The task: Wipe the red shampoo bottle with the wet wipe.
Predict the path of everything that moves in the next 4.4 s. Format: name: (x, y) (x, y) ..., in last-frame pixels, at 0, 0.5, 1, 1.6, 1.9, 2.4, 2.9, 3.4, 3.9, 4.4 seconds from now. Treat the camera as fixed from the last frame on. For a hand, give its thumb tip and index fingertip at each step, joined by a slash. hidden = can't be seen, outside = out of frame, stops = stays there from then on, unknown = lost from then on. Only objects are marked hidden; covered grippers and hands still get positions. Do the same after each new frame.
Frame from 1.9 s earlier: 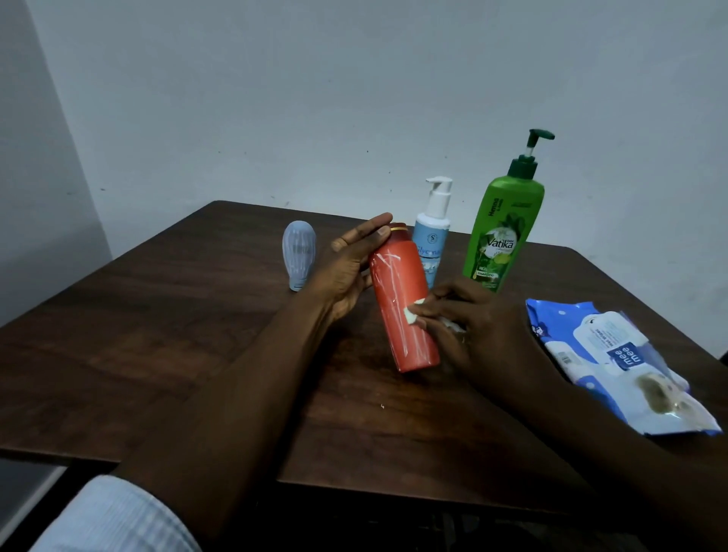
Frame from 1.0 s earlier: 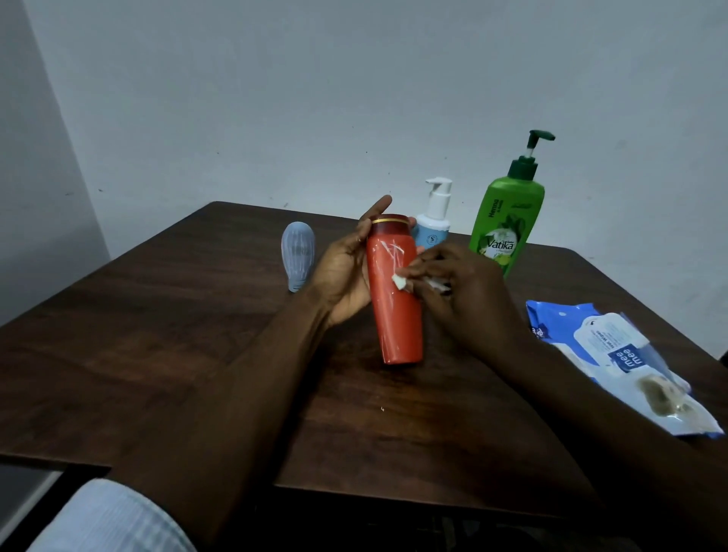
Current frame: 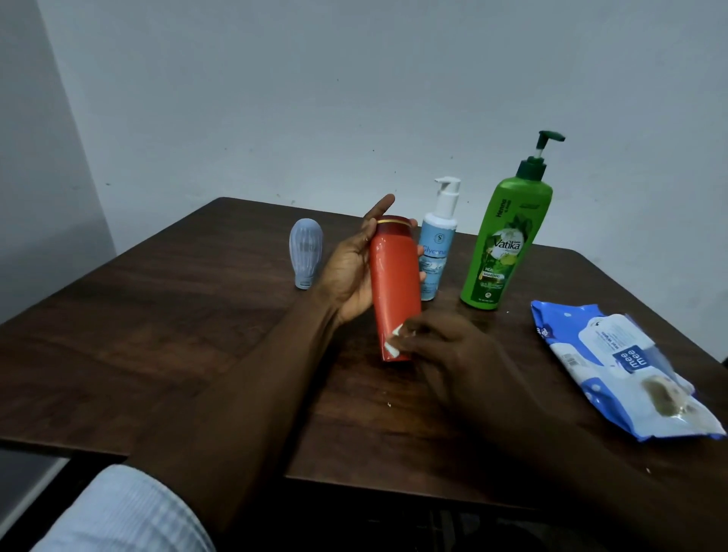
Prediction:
white wet wipe: (395, 343) (390, 302) (379, 233) (379, 318) (388, 367) (382, 346) (388, 256) (395, 354) (378, 220) (428, 213)
left hand: (385, 222)/(399, 204) (363, 206)/(404, 213) (357, 198)/(400, 201) (349, 198)/(399, 210) (347, 196)/(406, 209) (350, 195)/(410, 209) (362, 201)/(409, 204) (377, 205)/(421, 210) (360, 203)/(426, 213) (389, 211)/(424, 213)
right hand: (417, 352)/(393, 340) (404, 308)/(390, 294) (389, 231)/(375, 225) (398, 333)/(377, 312) (400, 388)/(381, 377) (394, 349)/(376, 342) (402, 258)/(390, 246) (408, 354)/(390, 353) (390, 216)/(381, 207) (432, 210)/(429, 202)

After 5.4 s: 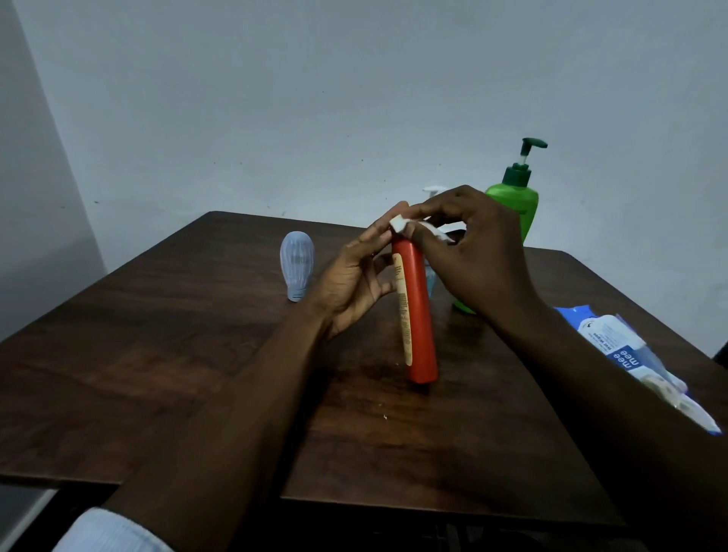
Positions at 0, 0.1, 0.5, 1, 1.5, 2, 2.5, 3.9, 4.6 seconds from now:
red shampoo bottle: (415, 303) (415, 305) (416, 300) (421, 299) (434, 299) (429, 302) (422, 302) (397, 283) (384, 265)
white wet wipe: (404, 224) (408, 223) (424, 289) (439, 332) (446, 217) (400, 239) (415, 228) (420, 281) (386, 321)
left hand: (390, 235)/(404, 212) (395, 239)/(405, 217) (394, 240)/(406, 217) (402, 239)/(406, 213) (411, 245)/(428, 212) (409, 252)/(425, 231) (404, 250)/(424, 232) (365, 239)/(404, 246) (347, 233)/(385, 238)
right hand: (407, 220)/(411, 214) (409, 217)/(411, 212) (431, 298)/(425, 281) (443, 340)/(434, 322) (455, 222)/(453, 207) (416, 243)/(406, 234) (423, 226)/(418, 215) (427, 280)/(421, 265) (407, 332)/(385, 315)

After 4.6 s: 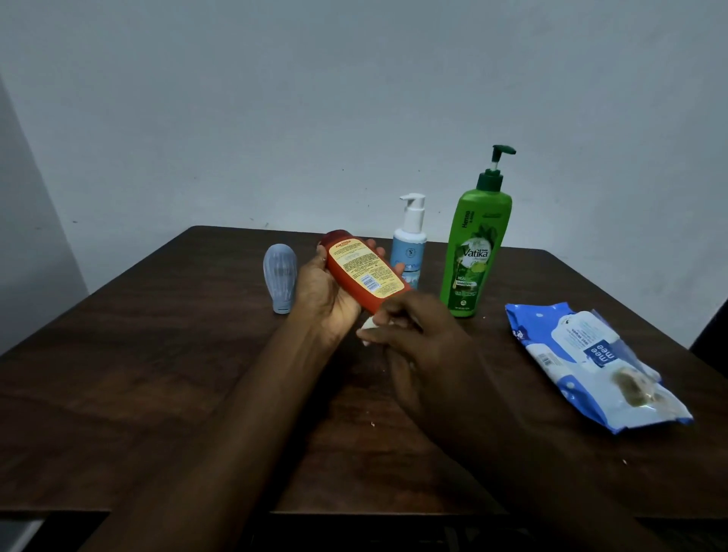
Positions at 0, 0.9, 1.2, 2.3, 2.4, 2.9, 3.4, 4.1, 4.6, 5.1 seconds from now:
red shampoo bottle: (366, 274) (363, 270) (369, 277) (361, 270) (361, 269) (386, 283) (386, 293) (386, 292) (355, 270) (336, 255)
white wet wipe: (369, 330) (370, 298) (391, 302) (420, 281) (440, 278) (402, 272) (366, 260) (372, 362) (365, 298) (354, 302)
left hand: (328, 245)/(366, 247) (338, 249)/(366, 255) (341, 252)/(366, 257) (330, 243)/(359, 240) (332, 238)/(361, 235) (360, 235)/(396, 238) (337, 223)/(394, 235) (368, 236)/(393, 244) (341, 225)/(354, 224) (318, 212)/(327, 205)
right hand: (389, 340)/(367, 324) (387, 311)/(382, 282) (413, 313)/(408, 284) (424, 267)/(425, 248) (442, 265)/(445, 245) (408, 272)/(406, 256) (384, 260)/(373, 247) (385, 362)/(370, 349) (372, 299)/(373, 287) (353, 293)/(355, 281)

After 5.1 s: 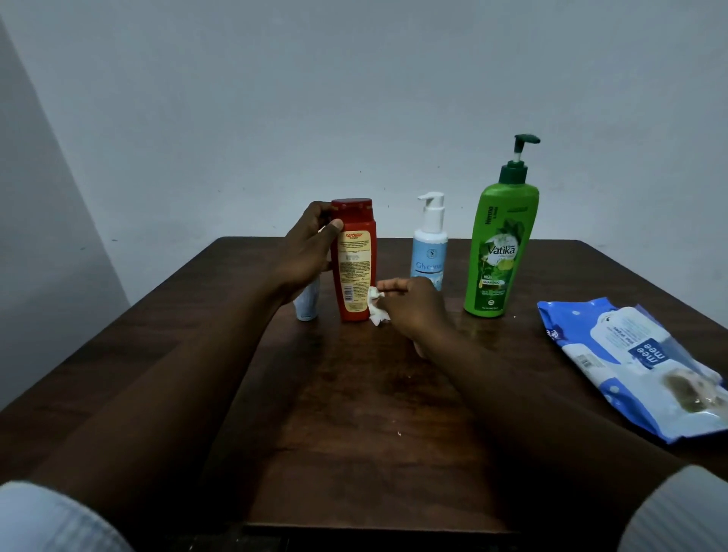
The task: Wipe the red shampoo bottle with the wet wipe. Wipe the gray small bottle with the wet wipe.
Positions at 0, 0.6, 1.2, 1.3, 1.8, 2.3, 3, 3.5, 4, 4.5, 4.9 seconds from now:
white wet wipe: (377, 306) (378, 305) (379, 303) (383, 304) (389, 311) (386, 290) (434, 292) (418, 342) (413, 312) (427, 254) (426, 274)
small gray bottle: (305, 294) (305, 294) (305, 294) (305, 294) (300, 283) (305, 264) (429, 309) (431, 311) (430, 310) (426, 311) (412, 299)
left hand: (335, 218)/(344, 211) (342, 219)/(350, 208) (340, 221)/(346, 209) (332, 217)/(333, 201) (319, 311)/(293, 277) (334, 290)/(311, 264) (441, 357)/(414, 325) (438, 365)/(415, 328) (439, 362)/(416, 326) (433, 353)/(414, 321) (421, 333)/(406, 305)
right hand: (374, 297)/(377, 285) (377, 297)/(379, 286) (379, 293)/(382, 282) (383, 293)/(386, 281) (389, 301)/(392, 286) (383, 279)/(386, 266) (448, 296)/(438, 273) (442, 347)/(419, 334) (434, 323)/(421, 303) (437, 257)/(432, 244) (433, 285)/(429, 268)

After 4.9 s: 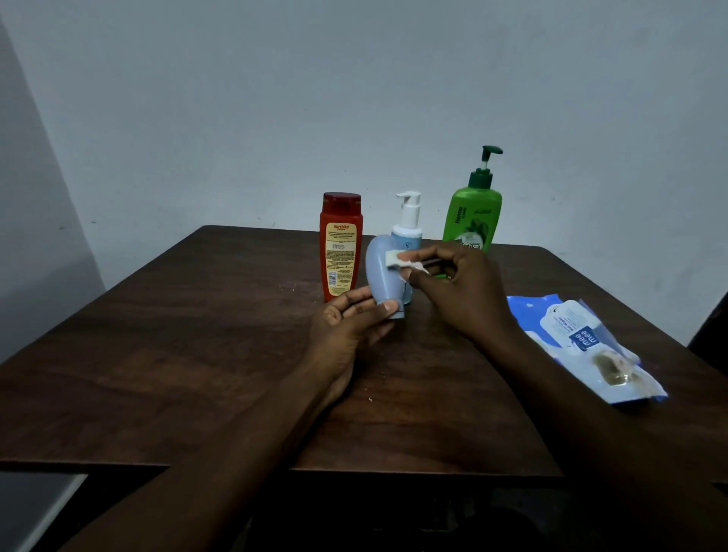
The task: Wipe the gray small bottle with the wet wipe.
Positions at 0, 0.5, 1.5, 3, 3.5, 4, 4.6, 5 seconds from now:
white wet wipe: (399, 261) (394, 282) (399, 224) (392, 226) (380, 262) (369, 281) (385, 217) (361, 246)
small gray bottle: (386, 275) (386, 264) (386, 270) (378, 268) (370, 265) (370, 261) (366, 267) (362, 272)
left hand: (393, 310)/(381, 288) (387, 302)/(378, 282) (379, 283)/(381, 259) (364, 282)/(381, 272) (353, 279)/(370, 270) (353, 280)/(374, 274) (351, 269)/(366, 250) (354, 270)/(375, 264)
right hand: (405, 270)/(403, 256) (402, 290)/(400, 276) (401, 230)/(401, 223) (402, 232)/(400, 221) (387, 271)/(390, 258) (381, 290)/(378, 274) (385, 218)/(383, 206) (376, 253)/(368, 235)

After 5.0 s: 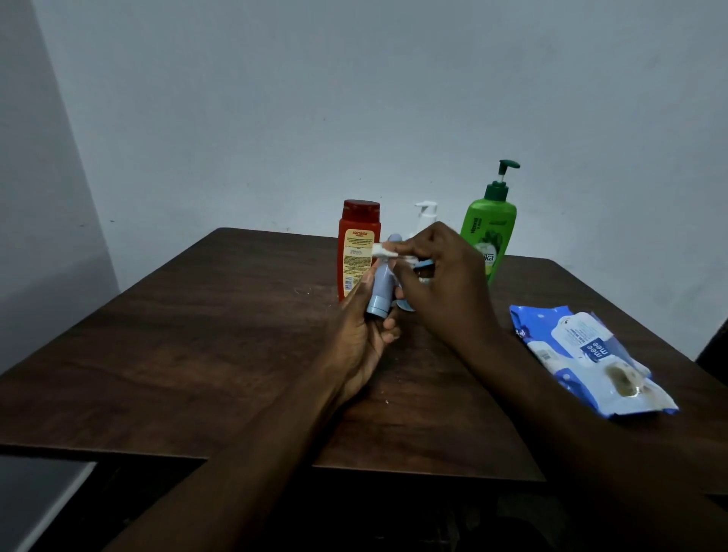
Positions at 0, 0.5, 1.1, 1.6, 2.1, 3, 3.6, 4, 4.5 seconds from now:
white wet wipe: (384, 252) (381, 289) (410, 226) (385, 281) (378, 317) (407, 300) (427, 303) (423, 303) (402, 319)
left hand: (376, 274)/(395, 270) (371, 272)/(401, 278) (378, 282)/(407, 282) (366, 277)/(397, 276) (378, 280)/(400, 285) (384, 289)/(388, 278) (383, 293)/(396, 283) (396, 294)/(401, 285) (399, 299)/(403, 279)
right hand: (399, 259)/(391, 241) (395, 290)/(386, 272) (416, 225)/(414, 215) (405, 289)/(390, 273) (390, 318)/(376, 301) (421, 303)/(410, 286) (427, 305)/(424, 289) (424, 305)/(420, 291) (407, 315)/(403, 297)

